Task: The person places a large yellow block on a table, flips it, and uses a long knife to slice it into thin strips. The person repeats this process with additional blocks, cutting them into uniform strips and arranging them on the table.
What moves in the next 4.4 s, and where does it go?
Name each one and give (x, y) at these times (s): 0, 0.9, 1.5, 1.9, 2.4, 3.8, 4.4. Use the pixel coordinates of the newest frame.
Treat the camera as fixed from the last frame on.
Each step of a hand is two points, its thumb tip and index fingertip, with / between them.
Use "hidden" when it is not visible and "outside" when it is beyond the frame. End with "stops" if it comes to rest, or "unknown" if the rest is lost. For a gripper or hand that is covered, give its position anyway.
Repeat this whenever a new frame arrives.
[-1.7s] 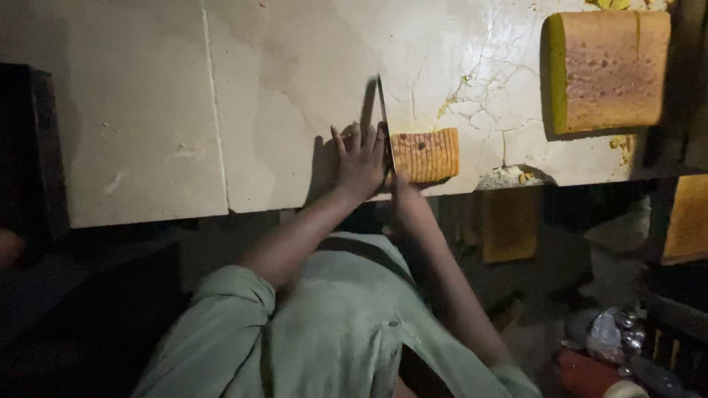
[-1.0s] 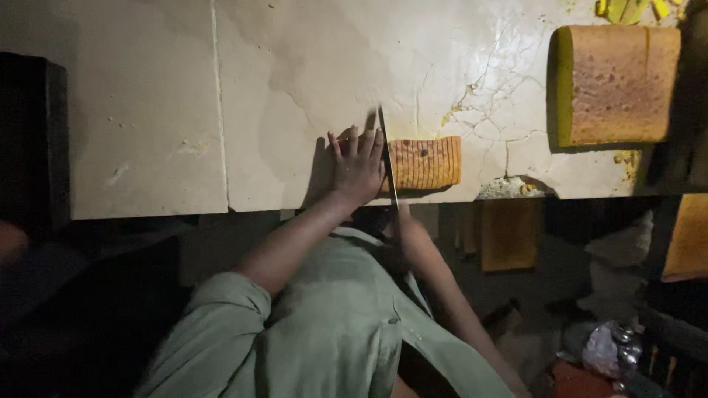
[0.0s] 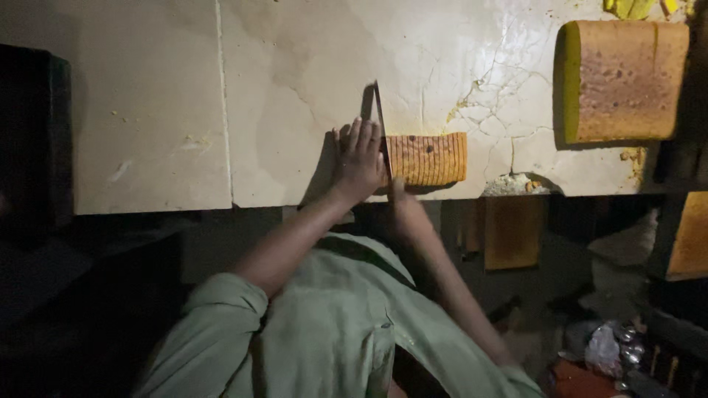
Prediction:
long knife: (383, 135) (377, 150) (373, 134) (370, 126) (365, 170) (355, 133) (353, 151)
left hand: (380, 152)/(373, 119) (371, 151)/(366, 119) (365, 150)/(363, 119) (364, 153)/(359, 118) (361, 151)/(354, 116) (351, 153)/(346, 117) (348, 151)/(341, 114)
right hand: (389, 203)/(397, 178) (376, 228)/(389, 199) (375, 215)/(386, 193) (366, 204)/(378, 178) (363, 243)/(379, 207) (346, 211)/(361, 186) (350, 218)/(353, 207)

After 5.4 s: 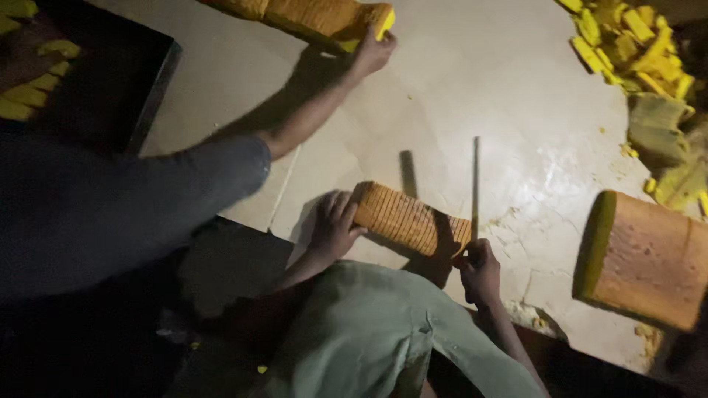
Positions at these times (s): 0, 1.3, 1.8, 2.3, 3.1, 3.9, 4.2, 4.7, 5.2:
long knife: (476, 193) (403, 156) (514, 279) (607, 296) (512, 243) (459, 232) (465, 219) (452, 240) (452, 281)
yellow cake block: (410, 222) (287, 41) stops
yellow cake block: (611, 250) (611, 250) (611, 250) (625, 226) (443, 243) (400, 223) (400, 222) (407, 225) (416, 225)
left hand: (363, 227)/(354, 199) (310, 182)/(287, 156) (476, 282)/(491, 253) (607, 193)/(619, 170) (410, 222)/(397, 187) (450, 247)/(463, 216) (450, 247)/(459, 217) (449, 254)/(461, 228) (454, 231)/(461, 210)
right hand: (459, 253)/(465, 246) (409, 222)/(405, 207) (511, 339)/(516, 327) (573, 319)/(574, 321) (487, 292)/(488, 286) (425, 296)/(453, 281) (434, 286)/(456, 270) (425, 297)/(441, 289) (427, 338)/(448, 320)

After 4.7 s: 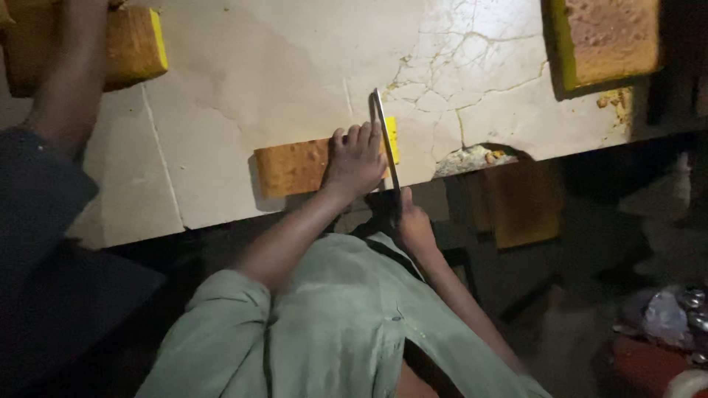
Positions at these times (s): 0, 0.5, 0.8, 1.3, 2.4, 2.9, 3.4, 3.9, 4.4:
long knife: (388, 144) (414, 181) (374, 111) (378, 146) (382, 179) (353, 112) (363, 126) (369, 161) (373, 185)
left hand: (384, 163)/(379, 130) (374, 137)/(368, 113) (371, 152)/(362, 120) (372, 151)/(360, 118) (362, 154)/(351, 120) (357, 151)/(347, 119) (354, 153)/(341, 120) (352, 151)/(340, 119) (347, 153)/(334, 122)
right hand: (394, 213)/(404, 196) (420, 245)/(429, 219) (388, 187)/(395, 161) (392, 223)/(402, 189) (390, 249)/(401, 208) (367, 195)/(377, 171) (373, 200)/(379, 175) (386, 230)/(393, 205) (374, 240)/(386, 226)

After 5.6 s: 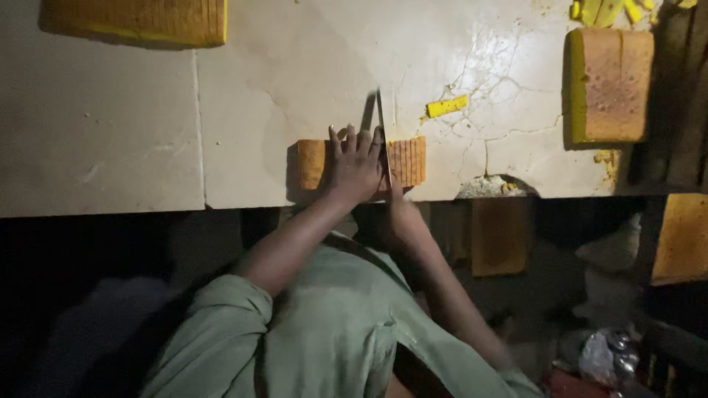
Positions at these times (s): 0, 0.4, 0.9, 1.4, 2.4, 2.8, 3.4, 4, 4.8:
long knife: (385, 138) (381, 145) (385, 190) (379, 172) (367, 145) (372, 197) (368, 185) (353, 125) (349, 140)
left hand: (377, 162)/(373, 128) (377, 157)/(369, 124) (374, 156)/(366, 125) (369, 158)/(363, 127) (361, 157)/(354, 124) (358, 157)/(352, 127) (353, 157)/(348, 126) (349, 153)/(346, 124) (342, 161)/(338, 130)
right hand: (377, 226)/(395, 194) (378, 217)/(390, 190) (384, 255)/(397, 230) (382, 241)/(393, 207) (360, 218)/(377, 191) (360, 261)/(373, 219) (370, 248)/(380, 217) (353, 183)/(347, 178) (350, 227)/(368, 192)

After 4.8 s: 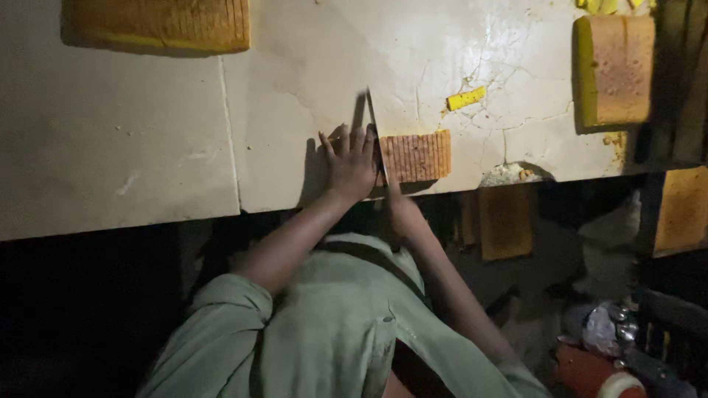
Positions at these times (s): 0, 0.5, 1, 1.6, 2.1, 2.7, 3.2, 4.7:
long knife: (377, 138) (373, 128) (373, 164) (374, 184) (371, 178) (359, 137) (353, 124) (340, 142)
left hand: (371, 159)/(366, 129) (372, 156)/(366, 125) (370, 159)/(363, 126) (366, 158)/(358, 125) (358, 158)/(352, 126) (352, 155)/(348, 125) (350, 156)/(344, 124) (336, 157)/(331, 126)
right hand: (383, 224)/(398, 188) (375, 184)/(377, 180) (383, 237)/(390, 207) (381, 252)/(383, 219) (374, 237)/(379, 210) (369, 215)/(376, 185) (357, 175)/(358, 180) (343, 218)/(348, 192)

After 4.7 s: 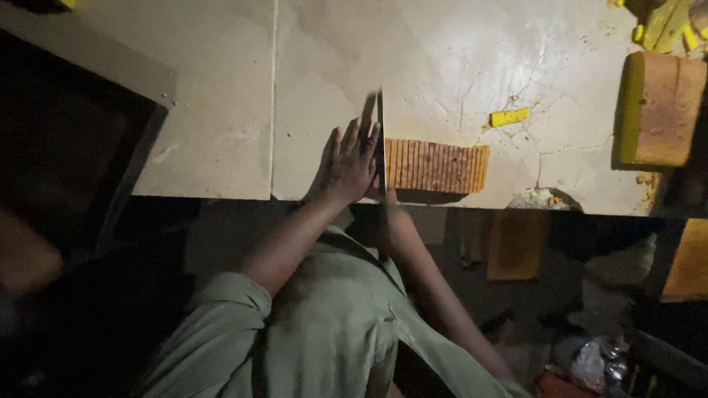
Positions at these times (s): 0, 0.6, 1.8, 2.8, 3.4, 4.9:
long knife: (382, 144) (377, 120) (502, 174) (387, 26) (340, 10) (658, 168)
yellow cake block: (426, 166) (426, 165) (426, 162) (325, 87) outside hidden
thin cake end slice: hidden hidden (323, 133) outside stops
left hand: (372, 158)/(373, 127) (366, 154)/(368, 125) (360, 148)/(352, 139) (288, 112)/(268, 68) (193, 9)/outside (649, 69)/(664, 47)
right hand: (373, 221)/(381, 195) (353, 203)/(375, 177) (497, 237)/(505, 219) (389, 103)/(389, 91) (352, 73)/(348, 66) (627, 198)/(630, 196)

